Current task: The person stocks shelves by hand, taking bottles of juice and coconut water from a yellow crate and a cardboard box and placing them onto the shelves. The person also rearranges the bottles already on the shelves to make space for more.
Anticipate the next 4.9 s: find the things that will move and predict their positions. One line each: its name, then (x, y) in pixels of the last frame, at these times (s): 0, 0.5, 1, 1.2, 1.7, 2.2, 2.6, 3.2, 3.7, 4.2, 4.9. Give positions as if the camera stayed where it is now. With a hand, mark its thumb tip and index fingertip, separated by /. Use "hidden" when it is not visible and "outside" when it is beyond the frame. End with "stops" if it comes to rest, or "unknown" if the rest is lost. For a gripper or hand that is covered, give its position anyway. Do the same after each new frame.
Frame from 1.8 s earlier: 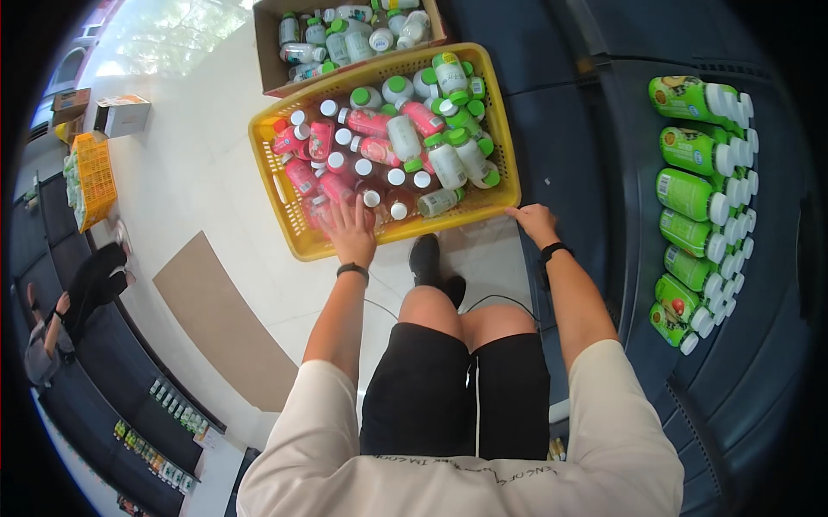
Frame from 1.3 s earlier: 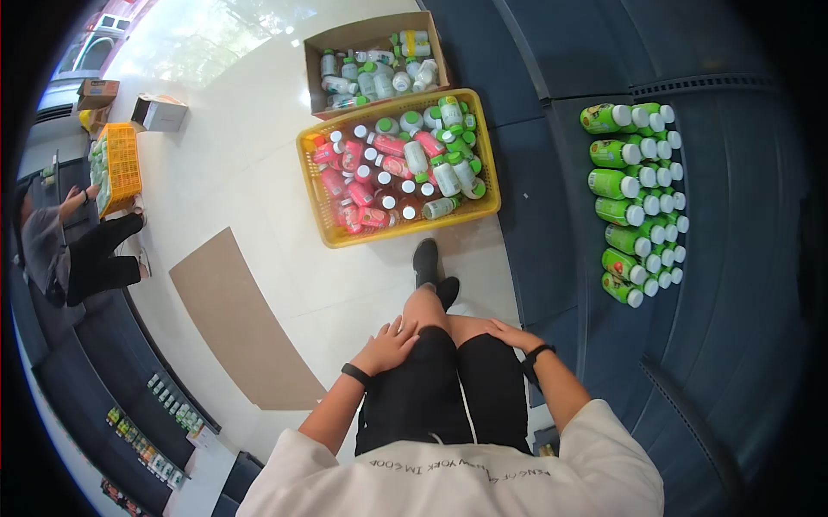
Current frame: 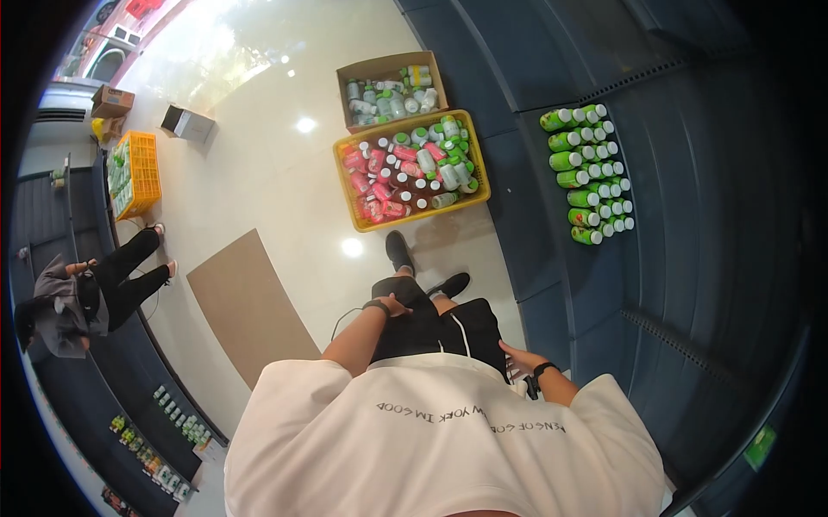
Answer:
right hand: (500, 341)/(500, 357) (486, 302)/(497, 327) (471, 284)/(484, 274) (505, 260)/(506, 271) (490, 282)/(498, 288) (380, 236)/(391, 246) (376, 257)/(386, 267) (318, 152)/(322, 162) (319, 170)/(330, 173) (264, 144)/(265, 155) (278, 151)/(266, 162)

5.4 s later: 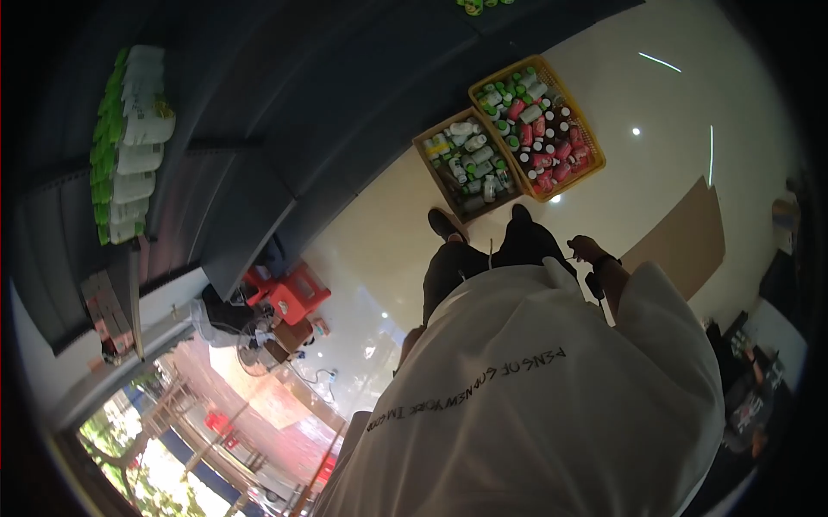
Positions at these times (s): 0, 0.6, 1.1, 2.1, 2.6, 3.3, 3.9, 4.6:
small white bottle with white cap: hidden hidden hidden hidden (468, 156) (481, 234) (364, 171) (302, 153)
left hand: (427, 325)/(432, 330) (372, 255)/(377, 260) (437, 236)/(434, 233) (393, 230)/(395, 215) (387, 216)/(391, 207) (371, 189)/(371, 192) (353, 174)/(357, 160) (290, 155)/(288, 148)
right hand: (565, 242)/(572, 253) (521, 224)/(527, 226) (521, 202)/(525, 206) (474, 143)/(482, 143) (464, 163)/(472, 158) (473, 234)/(488, 227) (361, 182)/(365, 166) (331, 166)/(332, 151)

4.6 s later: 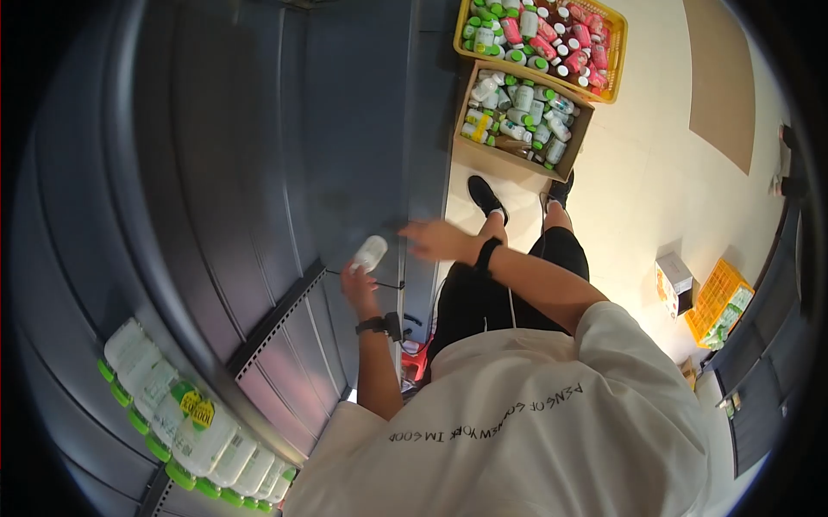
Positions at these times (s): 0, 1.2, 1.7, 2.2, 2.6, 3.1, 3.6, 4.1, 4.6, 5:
small white bottle with white cap: (370, 253) (319, 261) stops
small white bottle with white cap: (515, 131) (516, 124) (497, 184) (372, 258) (336, 275) (332, 267) stops
small white bottle with white cap: (484, 89) (484, 89) (484, 89) (484, 89) (484, 89) (484, 89) (484, 89) (489, 87) (460, 181) (367, 260)
left hand: (362, 266)/(352, 259) (423, 254)/(402, 238) (495, 219)/(487, 190) (385, 261)/(366, 260) (342, 274)/(334, 274) (401, 263)/(391, 256) (479, 287)/(468, 256) (484, 284)/(474, 254) (500, 293)/(494, 263) (498, 298)/(495, 274)
right hand: (416, 249)/(404, 233) (518, 139)/(527, 136) (500, 212)/(504, 194) (404, 270)/(391, 255) (435, 259)/(431, 249) (538, 156)/(541, 158) (492, 89)/(498, 80) (484, 92)/(490, 82) (465, 189)/(444, 176) (371, 278)/(356, 275)

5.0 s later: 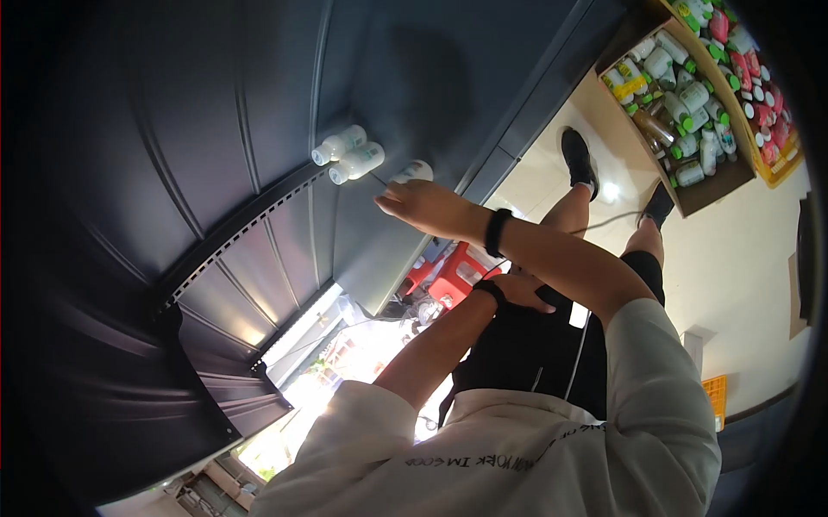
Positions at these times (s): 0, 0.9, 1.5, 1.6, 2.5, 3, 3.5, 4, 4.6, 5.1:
small white bottle with white cap: (409, 178) (375, 180) stops
small white bottle with white cap: (709, 151) (709, 151) (710, 148) (708, 146) (520, 274) (401, 217) (397, 200) stops
small white bottle with white cap: (726, 140) (726, 140) (726, 140) (726, 140) (726, 140) (726, 140) (726, 140) (726, 140) (718, 139) (617, 306)
left hand: (550, 315)/(560, 275) (560, 310)/(560, 265) (577, 306)/(566, 255) (575, 310)/(565, 259) (455, 296)/(448, 271) (408, 235)/(400, 217) (422, 236)/(415, 222) (584, 346)/(561, 303) (596, 344)/(571, 305) (598, 311)/(608, 293)
right hand: (403, 212)/(382, 200) (641, 174)/(647, 158) (704, 158)/(712, 155) (705, 159)/(712, 153) (530, 285)/(526, 264) (415, 230)/(408, 213) (563, 220)/(574, 195) (726, 163)/(728, 158) (723, 149)/(723, 145) (630, 319)/(618, 318)

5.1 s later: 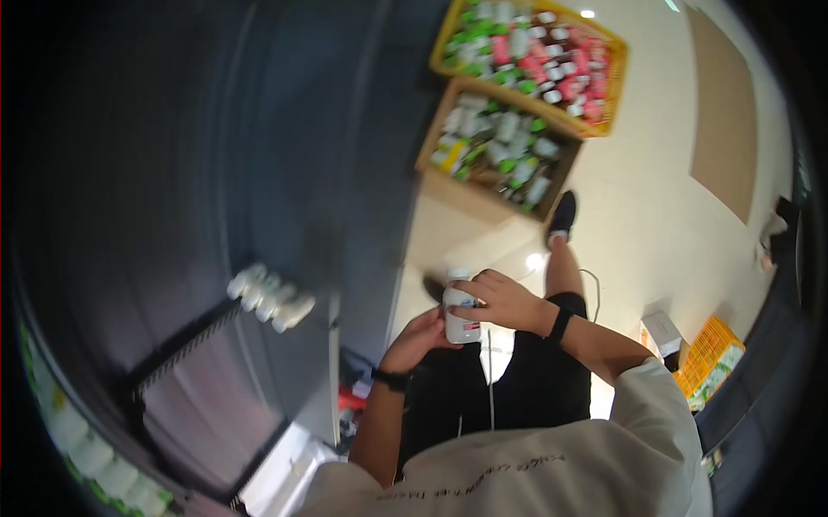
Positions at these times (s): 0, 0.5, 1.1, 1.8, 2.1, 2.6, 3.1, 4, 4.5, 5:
small white bottle with white cap: (462, 308) (318, 356) (319, 323) (295, 288) stops
small white bottle with white cap: (453, 120) (453, 120) (453, 120) (453, 120) (453, 120) (453, 120) (453, 120) (455, 115) (492, 222) (599, 306)
left hand: (442, 318)/(456, 306) (336, 354)/(312, 343) (332, 321)/(317, 316) (362, 321)/(366, 313) (466, 360)/(454, 351) (497, 307)/(459, 281) (443, 262)/(410, 234) (430, 264)/(399, 239) (476, 294)/(444, 263) (447, 352)/(447, 343)
right hand: (478, 310)/(456, 311) (331, 368)/(308, 351) (320, 334)/(303, 317) (396, 255)/(393, 247) (552, 237)/(555, 237) (574, 235)/(577, 242) (460, 133)/(460, 128) (445, 125)/(453, 119) (487, 235)/(491, 210) (604, 326)/(608, 293)

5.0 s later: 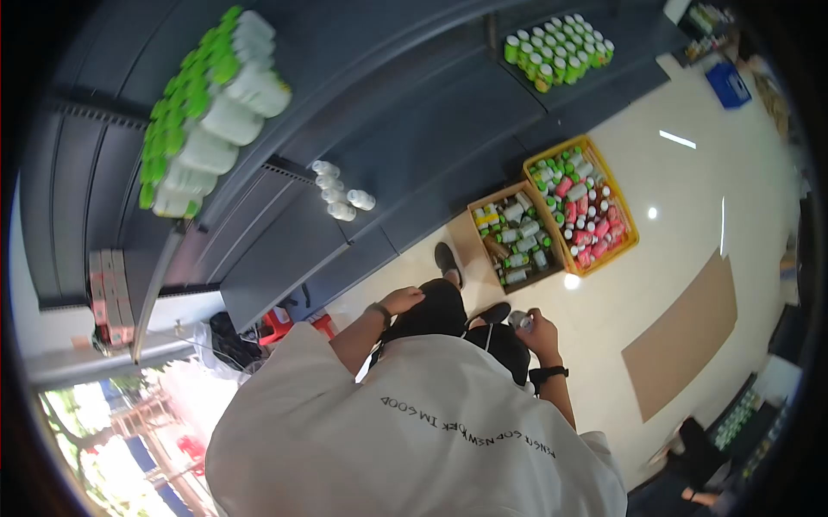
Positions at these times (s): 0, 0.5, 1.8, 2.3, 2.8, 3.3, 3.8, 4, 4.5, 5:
small white bottle with white cap: (520, 321) (474, 279) (352, 193) (347, 188) stops
left hand: (423, 297)/(422, 296) (350, 317)/(351, 319) (345, 190)/(347, 189) (352, 254)/(358, 251) (375, 294)/(373, 299) (432, 299)/(424, 296) (448, 319)/(454, 303) (452, 339)/(459, 318) (453, 348)/(453, 324) (438, 349)/(446, 327)
right hand: (518, 329)/(529, 315) (469, 289)/(473, 273) (344, 200)/(355, 189) (485, 317)/(487, 322) (484, 378)/(477, 381) (518, 367)/(512, 372) (537, 296)/(538, 299) (525, 281)/(525, 285) (519, 274)/(519, 273) (522, 278)/(528, 271)

